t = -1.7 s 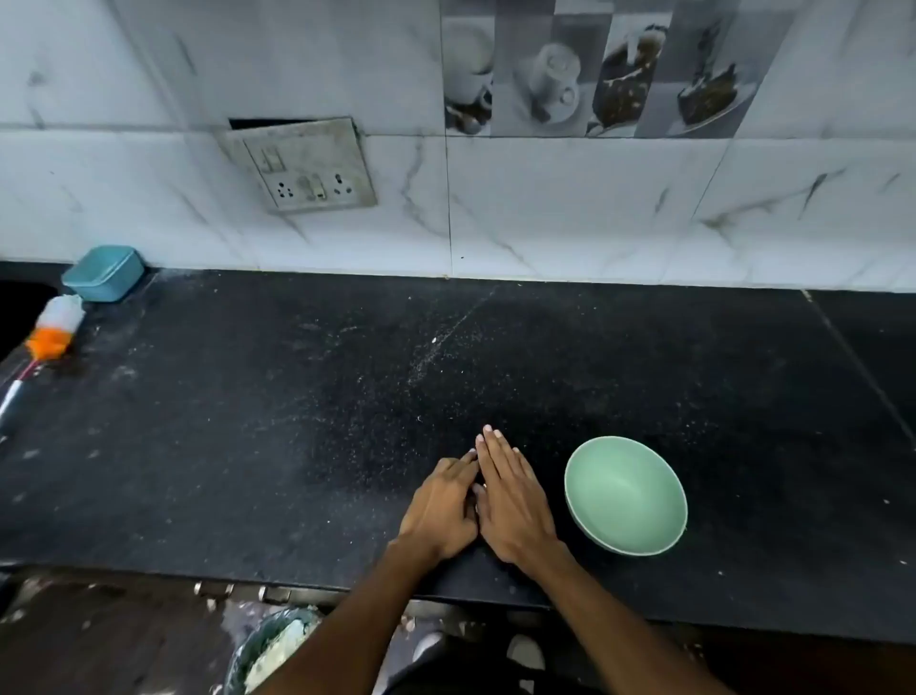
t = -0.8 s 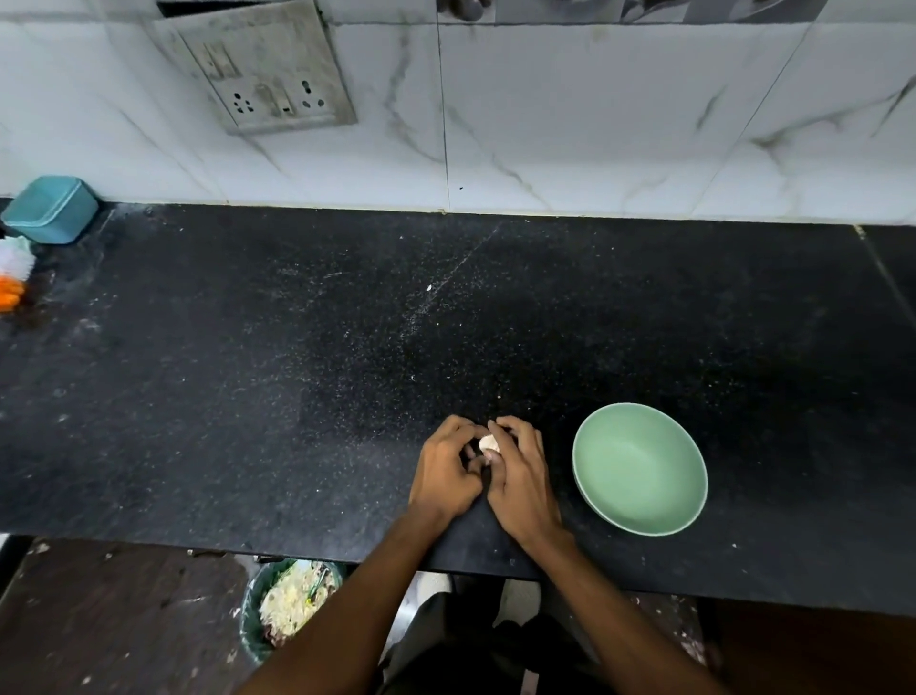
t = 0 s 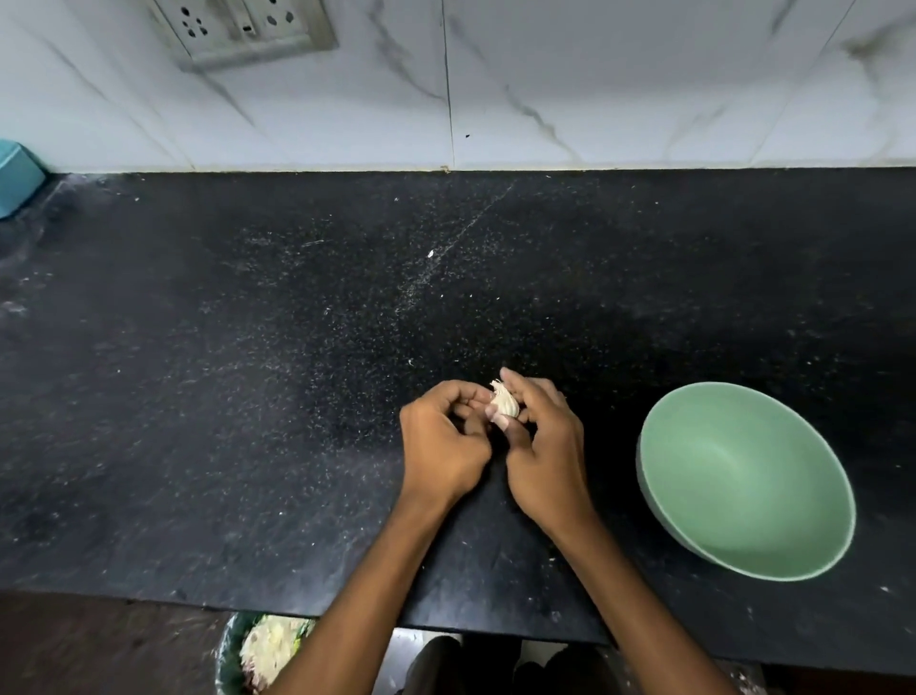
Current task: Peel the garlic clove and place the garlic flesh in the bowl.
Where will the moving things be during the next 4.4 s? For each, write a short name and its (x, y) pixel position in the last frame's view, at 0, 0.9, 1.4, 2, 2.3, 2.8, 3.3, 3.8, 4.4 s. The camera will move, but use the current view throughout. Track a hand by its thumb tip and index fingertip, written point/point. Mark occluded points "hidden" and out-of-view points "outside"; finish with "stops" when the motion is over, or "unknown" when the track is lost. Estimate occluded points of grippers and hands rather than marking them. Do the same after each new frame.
left hand: (475, 414)/(489, 402) (499, 406)/(493, 389) (484, 402)/(491, 388) (479, 393)/(490, 390) (492, 391)/(492, 389) (503, 385)/(512, 392) (505, 385)/(510, 374) (505, 389)/(504, 377) (516, 429)/(512, 395)
right hand: (509, 421)/(504, 370) (519, 415)/(501, 380) (504, 408)/(498, 377) (492, 407)/(491, 378) (499, 404)/(494, 380) (512, 403)/(505, 387) (524, 384)/(509, 369) (497, 403)/(503, 382) (503, 409)/(512, 395)

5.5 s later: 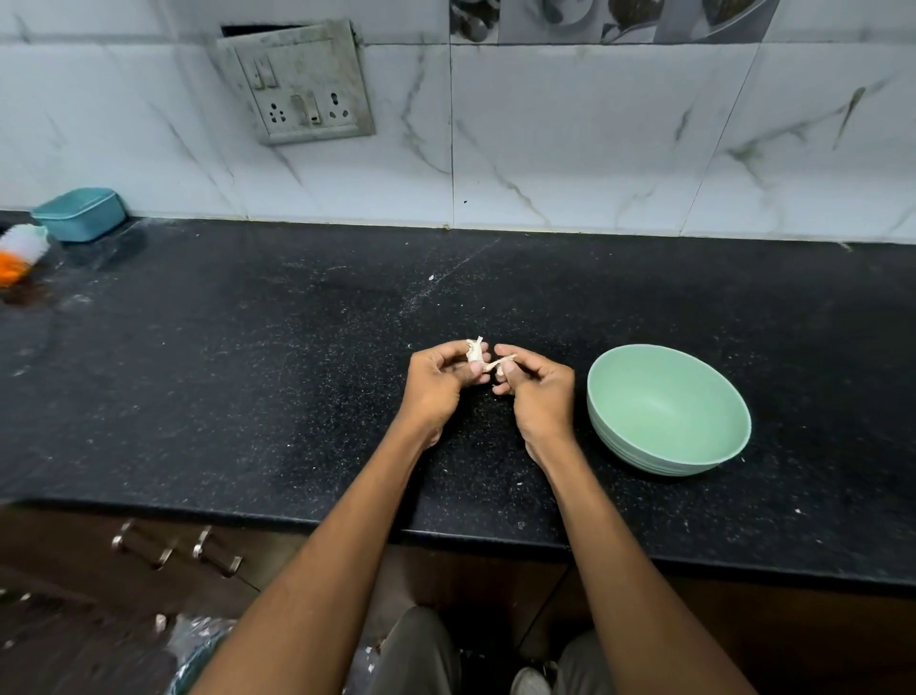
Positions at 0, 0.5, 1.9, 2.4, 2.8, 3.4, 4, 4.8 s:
white garlic clove cluster: (475, 353) (477, 357) (470, 358) (451, 354) (455, 349) (450, 345) (466, 354) (474, 362)
left hand: (478, 368)/(484, 354) (474, 360)/(483, 361) (471, 364)/(486, 355) (454, 353)/(462, 343) (458, 350)/(467, 347) (455, 346)/(464, 342) (472, 362)/(462, 350) (474, 372)/(473, 357)
right hand: (505, 365)/(497, 349) (495, 361)/(494, 369) (488, 369)/(485, 360) (519, 365)/(509, 344) (523, 357)/(508, 352) (519, 360)/(510, 338) (501, 353)/(496, 341) (519, 361)/(519, 345)

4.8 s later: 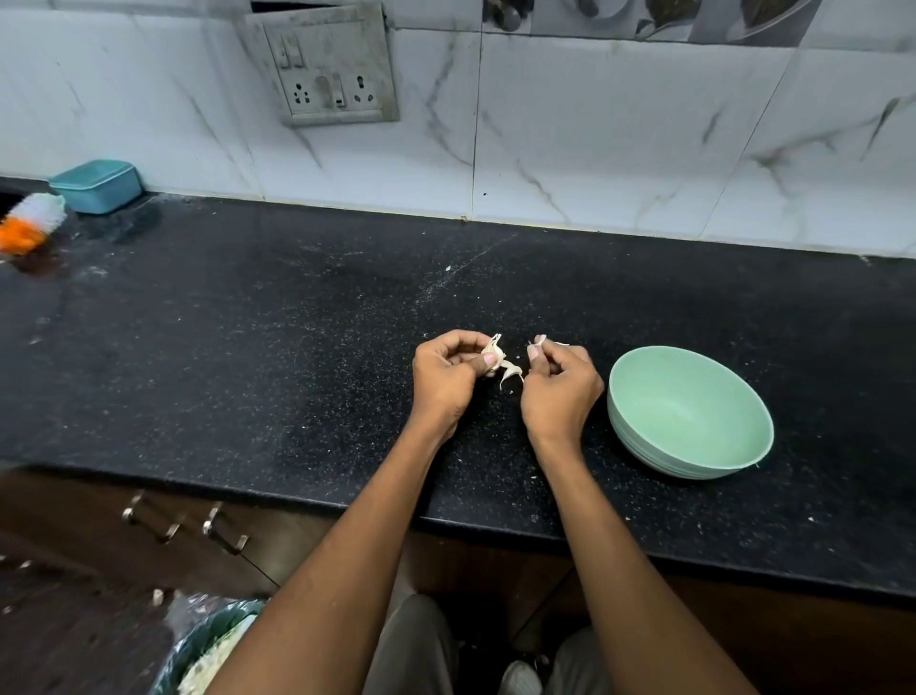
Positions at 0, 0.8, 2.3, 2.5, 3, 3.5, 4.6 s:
right hand: (537, 355)/(537, 340) (502, 359)/(506, 344) (497, 375)/(497, 345) (501, 373)/(506, 341) (502, 370)/(497, 358) (495, 357)/(504, 366) (499, 369)/(497, 358)

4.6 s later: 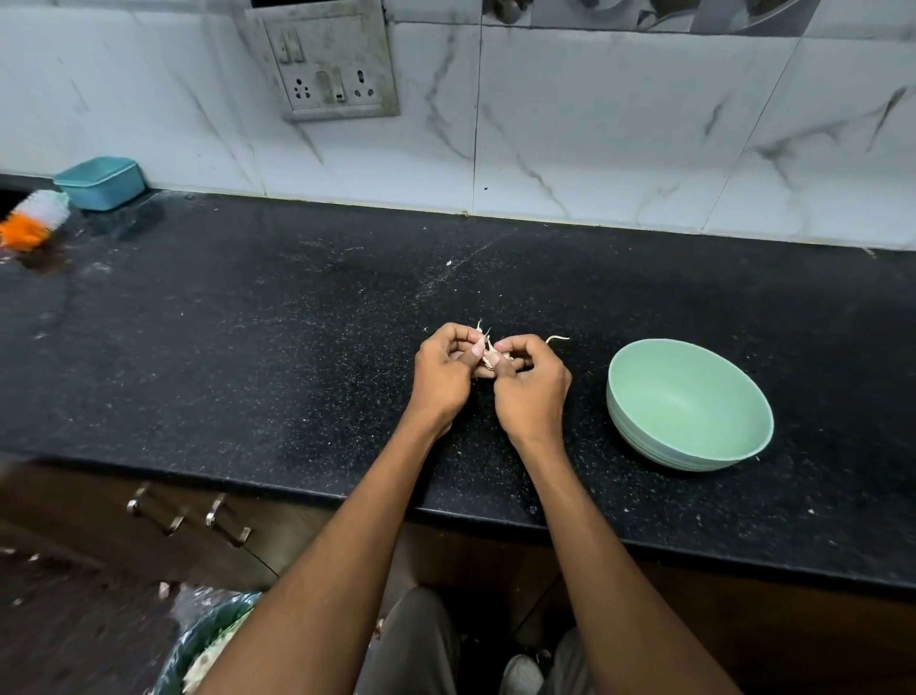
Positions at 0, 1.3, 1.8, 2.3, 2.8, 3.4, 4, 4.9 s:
white garlic clove cluster: (488, 354) (490, 356) (476, 359) (462, 363) (481, 364) (513, 369) stops
left hand: (477, 348)/(481, 346) (492, 365)/(476, 359) (465, 361)/(472, 358) (445, 361)/(457, 369) (443, 351)/(449, 348) (518, 323)/(523, 321) (507, 340)/(536, 310) (499, 343)/(519, 285)
right hand: (498, 363)/(496, 352) (497, 356)/(495, 339) (474, 358)/(481, 350) (468, 362)/(456, 370) (481, 361)/(483, 345) (507, 374)/(500, 362) (513, 376)/(501, 371) (521, 365)/(522, 351)

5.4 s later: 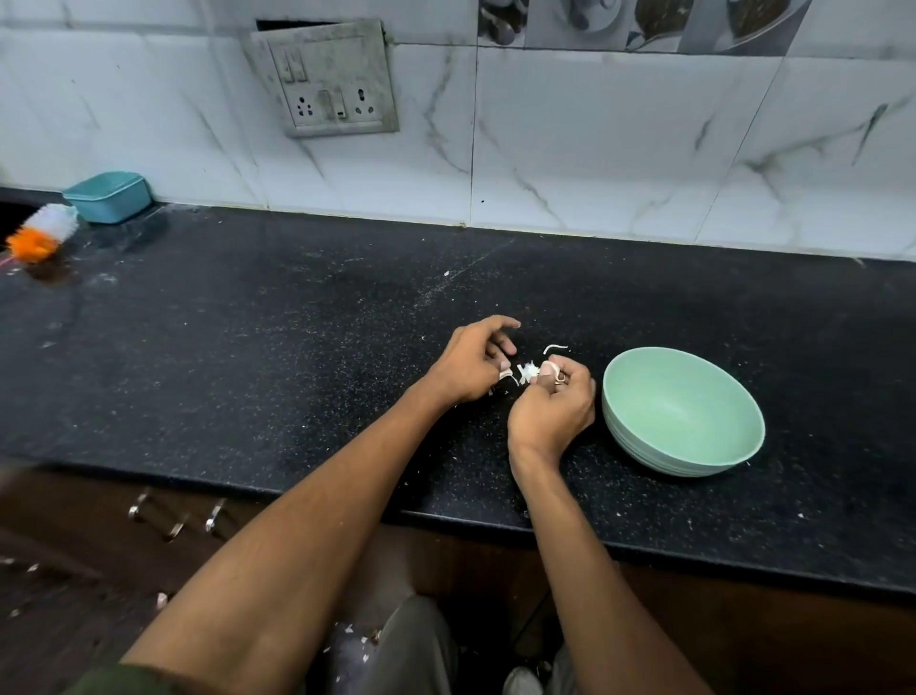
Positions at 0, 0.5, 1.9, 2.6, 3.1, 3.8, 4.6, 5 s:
white garlic clove cluster: (528, 373) (486, 380) (471, 382) (484, 364) (481, 364) stops
left hand: (492, 368)/(511, 329) (454, 343)/(475, 315) (486, 393)/(487, 384) (471, 368)/(477, 350) (467, 370)/(465, 367) stops
right hand: (548, 372)/(553, 360) (539, 356)/(536, 342) (519, 357)/(516, 353) (497, 374)/(483, 348) (490, 371)/(488, 343) (483, 370)/(481, 358) (479, 380)/(470, 367) (475, 372)/(475, 364)

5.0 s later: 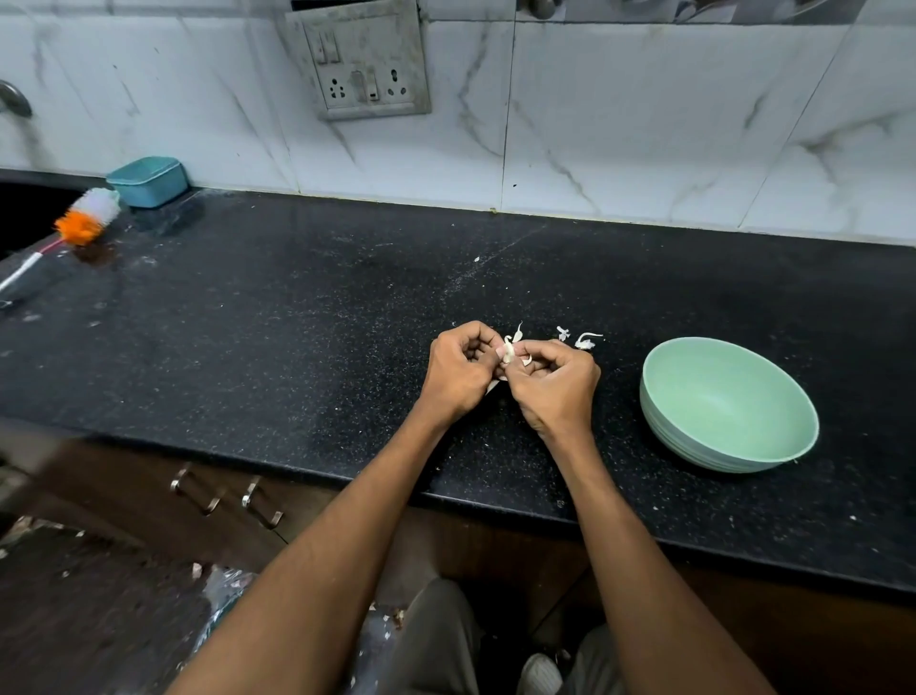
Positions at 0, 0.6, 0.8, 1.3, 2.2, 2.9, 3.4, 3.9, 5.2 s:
white garlic clove cluster: (508, 353) (505, 354) (503, 356) (505, 351) (512, 352) (520, 349) (512, 355) (495, 344) (507, 374)
left hand: (496, 353)/(500, 355) (493, 351)/(495, 355) (492, 353)/(499, 355) (494, 354)/(497, 354) (495, 360)/(500, 354) (495, 358)/(503, 346) (502, 356)/(505, 351) (488, 348)/(488, 346) (500, 380)/(497, 379)
right hand: (508, 359)/(509, 351) (505, 358)/(510, 352) (513, 361)/(510, 353) (503, 352)/(510, 339) (514, 354)/(517, 338) (526, 350)/(528, 334) (518, 353)/(521, 336) (547, 334)/(548, 325) (518, 381)/(517, 365)

